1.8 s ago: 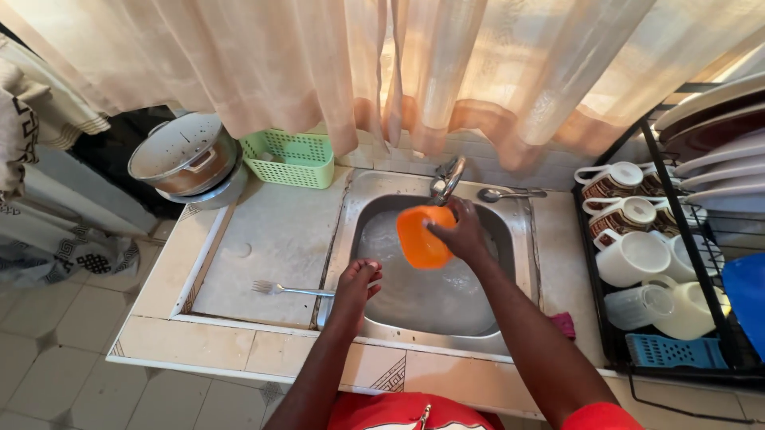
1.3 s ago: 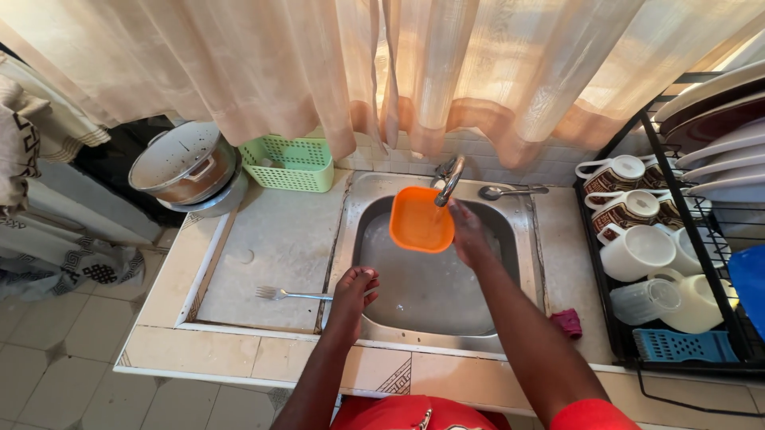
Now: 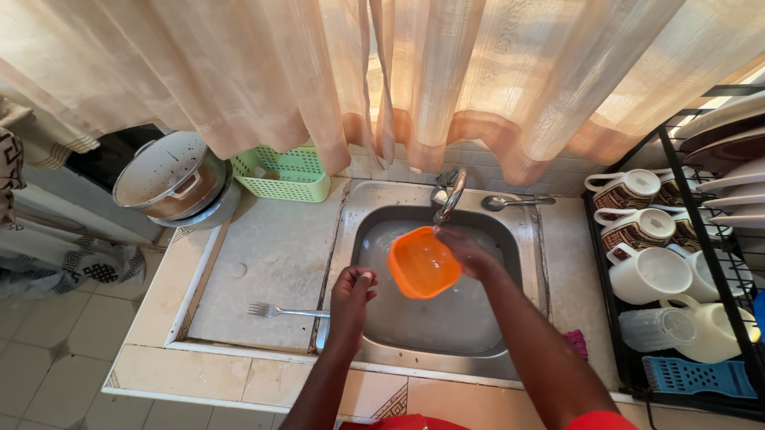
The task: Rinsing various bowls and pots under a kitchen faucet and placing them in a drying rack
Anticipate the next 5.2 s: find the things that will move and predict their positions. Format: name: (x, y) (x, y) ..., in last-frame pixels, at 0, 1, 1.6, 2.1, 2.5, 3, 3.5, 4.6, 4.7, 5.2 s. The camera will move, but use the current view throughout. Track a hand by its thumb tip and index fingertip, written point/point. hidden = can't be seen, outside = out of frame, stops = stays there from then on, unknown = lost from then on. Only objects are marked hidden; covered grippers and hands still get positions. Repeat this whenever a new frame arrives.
orange plastic bowl: (424, 263) (422, 259) (443, 249) (467, 291) (672, 331) outside outside outside stops
left hand: (368, 277)/(373, 277) (422, 289)/(426, 277) (411, 243)/(417, 238) (431, 298)/(441, 296) (428, 298)/(439, 300) (430, 301)/(441, 304) (423, 301)/(435, 304) (408, 295)/(415, 297) (396, 291)/(402, 292) (182, 231)/(179, 242)
right hand: (434, 229)/(425, 237) (440, 232)/(433, 240) (463, 249)/(473, 231) (472, 329)/(491, 253) (646, 391)/(751, 290) outside outside outside (704, 356)/(705, 335) (482, 325)/(475, 293)

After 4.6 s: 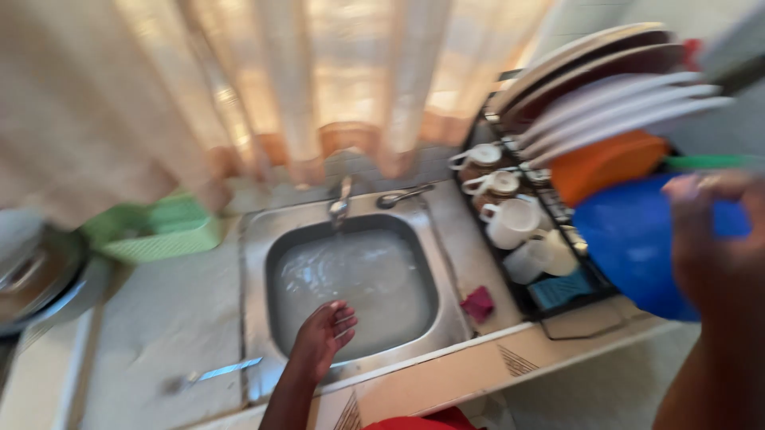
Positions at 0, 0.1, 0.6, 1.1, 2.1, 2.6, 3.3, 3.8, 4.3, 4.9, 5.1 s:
two-handled pot with stained interior: (33, 265) (33, 265) (33, 265) (2, 269) (336, 280) (367, 287) (371, 276) (346, 288) (325, 282) (337, 280) (346, 267)
left hand: (336, 304)/(344, 305) (323, 304)/(330, 304) (41, 320)/(39, 337) outside (302, 303)/(283, 269) (291, 314)/(291, 306) (260, 326)/(267, 317) (257, 321)/(262, 312) (268, 317)/(277, 308) (269, 324)/(277, 315) (283, 328)/(277, 314)
right hand: (647, 195)/(641, 212) (551, 257)/(547, 242) (407, 304)/(394, 280) (399, 312)/(385, 289) (373, 261)/(370, 259) (399, 273)/(401, 265) (401, 267)/(398, 252) (377, 269)/(372, 253) (356, 264)/(343, 253) (365, 272)/(350, 253) (375, 266)/(360, 251)

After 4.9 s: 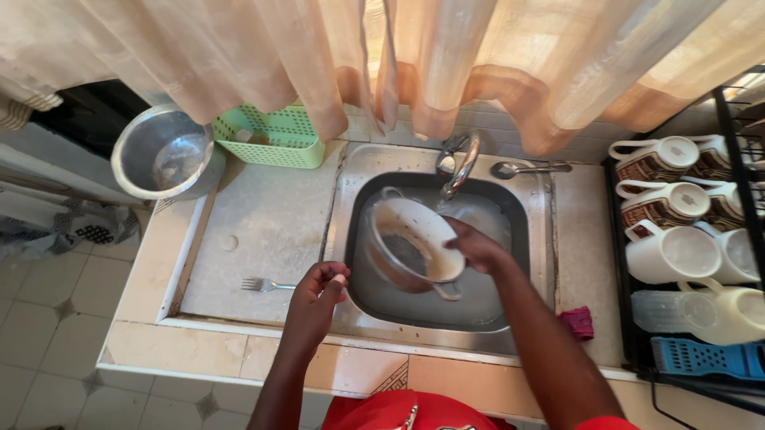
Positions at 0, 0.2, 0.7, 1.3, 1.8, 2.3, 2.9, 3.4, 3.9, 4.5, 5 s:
two-handled pot with stained interior: (415, 245) (427, 234) (442, 242) (448, 232) (444, 208) (424, 224) (425, 220) (446, 241) (448, 240) (465, 237) (428, 236)
left hand: (339, 280)/(348, 272) (350, 288)/(348, 270) (424, 289)/(417, 247) (432, 221)/(429, 233) (413, 201)/(422, 203) (385, 206)/(388, 212) (378, 214)/(398, 217) (398, 218)/(411, 220) (408, 213)/(424, 219) (454, 219)/(427, 189) (413, 191)/(403, 188)
right hand: (446, 247)/(435, 220) (458, 243)/(447, 220) (476, 243)/(471, 215) (463, 183)/(468, 207) (417, 218)/(420, 192) (453, 187)/(443, 183) (437, 238)/(453, 209) (421, 207)/(425, 201) (484, 203)/(476, 209) (492, 211)/(479, 214) (468, 207)/(458, 211)

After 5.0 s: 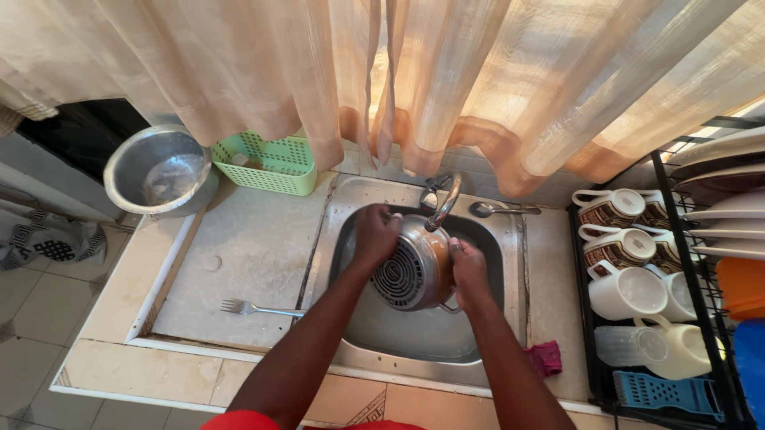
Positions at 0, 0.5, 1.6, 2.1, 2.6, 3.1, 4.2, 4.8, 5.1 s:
two-handled pot with stained interior: (414, 264) (405, 249) (409, 243) (395, 254) (384, 254) (401, 243) (298, 246) (150, 202) (158, 191)
wide-rimmed aluminium pot: (160, 171) (160, 171) (160, 171) (160, 171) (160, 171) (162, 178) (71, 302) (67, 409) (112, 410)
left hand: (402, 221)/(392, 218) (354, 219)/(363, 226) (369, 265)/(373, 267) (340, 246)/(353, 270) (327, 259)/(340, 266) (177, 215)/(153, 227) (81, 357)/(59, 360) outside outside
right hand: (452, 239)/(442, 242) (446, 221)/(434, 225) (445, 236)/(449, 226) (446, 224)/(438, 240) (411, 246)/(416, 241) (432, 246)/(436, 230) (324, 275)/(316, 283) (189, 228)/(187, 210) (201, 206)/(203, 197)

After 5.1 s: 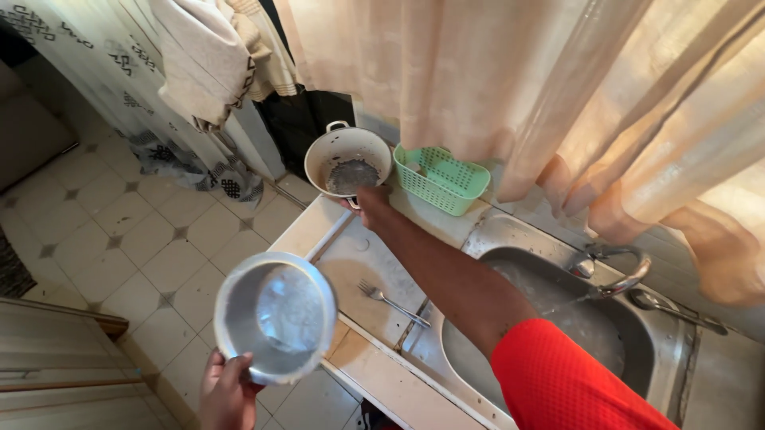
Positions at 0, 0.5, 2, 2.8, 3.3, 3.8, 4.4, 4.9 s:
wide-rimmed aluminium pot: (275, 318) (411, 304) (537, 328) (557, 307) (585, 341) (612, 352) (630, 328) (619, 308)
left hand: (248, 353)/(239, 337) (367, 313)/(365, 307) (456, 321)/(460, 319) (450, 319)/(453, 321) (448, 322)/(451, 325) (459, 330)/(463, 334) (452, 330)/(457, 334) (445, 330)/(450, 333)
right hand: (372, 188)/(373, 181) (454, 247)/(439, 253) (566, 333)/(553, 308) (581, 323)/(580, 313) (614, 360)/(614, 346) (645, 375)/(649, 357) (659, 353)/(667, 340) (647, 335)/(652, 318)

